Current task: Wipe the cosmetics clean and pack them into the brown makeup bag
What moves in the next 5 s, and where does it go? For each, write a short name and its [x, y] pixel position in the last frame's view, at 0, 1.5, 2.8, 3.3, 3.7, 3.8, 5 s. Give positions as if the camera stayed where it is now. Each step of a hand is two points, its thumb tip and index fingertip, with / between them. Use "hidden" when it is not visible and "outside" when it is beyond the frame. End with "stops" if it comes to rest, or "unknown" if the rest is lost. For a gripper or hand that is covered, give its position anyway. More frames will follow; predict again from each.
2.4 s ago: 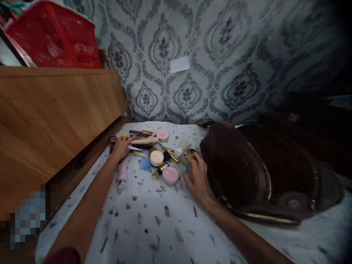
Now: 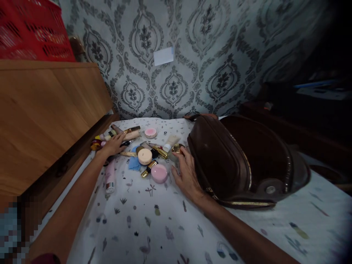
blue cloth: [134, 162] [142, 157] [127, 152] [147, 139] [127, 148] [127, 149] [169, 138]
shiny gold tube: [160, 151] [160, 151] [160, 140] [152, 141] [149, 149] stops
cream tube with white cap: [171, 143] [171, 143] [171, 143] [171, 143] [171, 143] [171, 143] [177, 137]
foundation bottle with black cap: [152, 151] [152, 151] [155, 143] [153, 138] [151, 133] [148, 133] [140, 135]
left hand: [126, 145]/[126, 132] [136, 162]/[137, 160] [152, 149]/[154, 135] [148, 142]/[150, 134] [147, 139]/[149, 133] [146, 137]/[146, 131] [172, 142]/[171, 136]
right hand: [173, 166]/[172, 153] [177, 165]/[179, 151] [178, 166]/[177, 155] stops

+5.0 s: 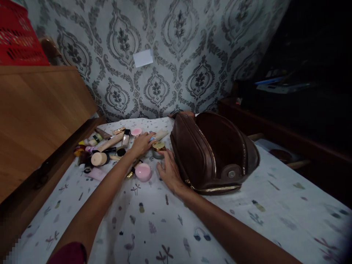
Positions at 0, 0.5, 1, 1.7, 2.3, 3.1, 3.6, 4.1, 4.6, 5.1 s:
blue cloth: [152, 138] [144, 142] [135, 164] [123, 162] [133, 184] stops
left hand: [155, 141]/[155, 136] [145, 144]/[144, 143] [139, 162]/[140, 158] [119, 169]/[126, 159] [131, 189]/[135, 176] [127, 186]/[131, 175] [132, 187]/[132, 176] [132, 186]/[131, 177] [133, 186]/[129, 175] [131, 186]/[131, 181]
right hand: [160, 164]/[157, 154] [159, 164]/[156, 154] [156, 167]/[153, 155] [153, 169]/[147, 163] [154, 180]/[149, 171] [155, 180]/[150, 168] [154, 180]/[151, 168] [154, 182]/[151, 169] [155, 182]/[151, 170] [154, 186]/[150, 173]

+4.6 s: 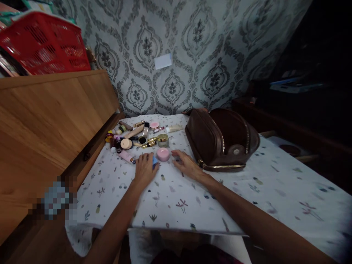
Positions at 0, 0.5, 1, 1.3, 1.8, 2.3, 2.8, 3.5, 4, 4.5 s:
blue cloth: [155, 160] [155, 162] [154, 160] [154, 160] [152, 158] [133, 155] [126, 145] [130, 145] [147, 154] [147, 156]
navy jar with peach lid: [127, 144] [127, 144] [127, 144] [127, 144] [127, 144] [127, 144] [129, 144] [134, 145] [156, 153] [157, 157]
left hand: [157, 163]/[154, 155] [155, 164]/[154, 160] [153, 162]/[154, 159] [152, 162]/[154, 158] [148, 161]/[153, 155] [135, 154]/[132, 153] [130, 144]/[124, 141] [134, 143]/[130, 139] [154, 151]/[153, 145] [153, 151]/[153, 152]
right hand: [174, 162]/[171, 153] [173, 164]/[169, 156] [174, 165]/[169, 155] [174, 164]/[169, 156] [161, 160]/[162, 148] [161, 157]/[162, 145] [163, 157]/[162, 145] [164, 153]/[165, 143] [158, 158]/[158, 147] [155, 163]/[155, 150]

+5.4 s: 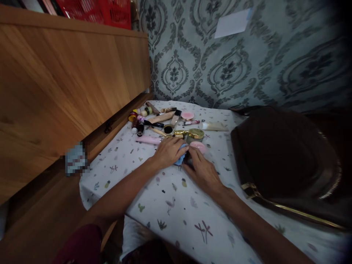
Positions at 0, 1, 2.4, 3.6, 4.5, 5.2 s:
blue cloth: [181, 155] [177, 154] [186, 163] stops
navy jar with peach lid: [186, 156] [183, 159] [194, 164] stops
left hand: [188, 147]/[186, 144] [182, 146]/[182, 144] [192, 175]/[193, 158] [193, 176]/[194, 155] [195, 179]/[190, 159] [197, 176]/[189, 155]
right hand: [184, 162]/[183, 148] [178, 166]/[179, 150] [189, 171]/[191, 153] [189, 172]/[192, 156] [192, 173]/[194, 157] [193, 170]/[195, 157]

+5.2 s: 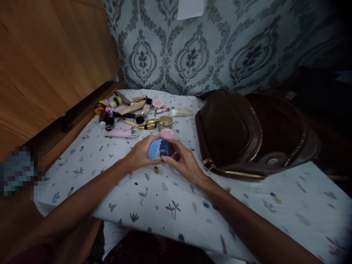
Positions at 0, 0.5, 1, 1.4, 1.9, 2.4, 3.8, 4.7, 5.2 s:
blue cloth: [154, 150] [155, 150] [153, 148] [156, 151] [158, 154] [157, 150] [150, 145] [159, 162] [163, 156]
navy jar with peach lid: [163, 149] [164, 149] [162, 148] [166, 151] [167, 154] [165, 147] [167, 148] [169, 163] [173, 156]
left hand: [165, 161]/[159, 143] [166, 162]/[161, 142] [164, 161]/[159, 140] [166, 164]/[163, 141] [165, 161]/[164, 144] [165, 162]/[161, 140] [159, 143]/[161, 138] [168, 159]/[177, 146] [170, 162]/[181, 145]
right hand: [161, 156]/[164, 143] [163, 155]/[166, 139] [164, 158]/[163, 139] [166, 151]/[165, 142] [167, 148]/[164, 148] [162, 154]/[164, 139] [158, 155]/[163, 142] [169, 161]/[162, 153] [175, 152]/[166, 149]

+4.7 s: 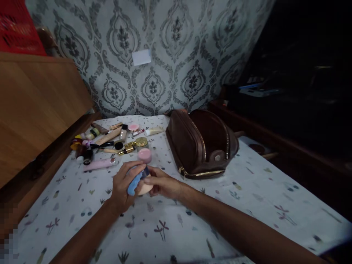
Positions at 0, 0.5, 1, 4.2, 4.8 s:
blue cloth: [134, 184] [138, 177] [139, 162] [153, 144] [163, 158]
navy jar with peach lid: [144, 183] [147, 175] [159, 159] hidden [192, 125]
left hand: [142, 179]/[147, 166] [146, 181]/[149, 164] [148, 153]/[155, 151] [153, 126]/[152, 125] [171, 138]/[168, 145]
right hand: [143, 181]/[139, 174] [146, 171]/[142, 170] [163, 162]/[150, 152] [187, 123]/[185, 119] [219, 127]/[212, 125]

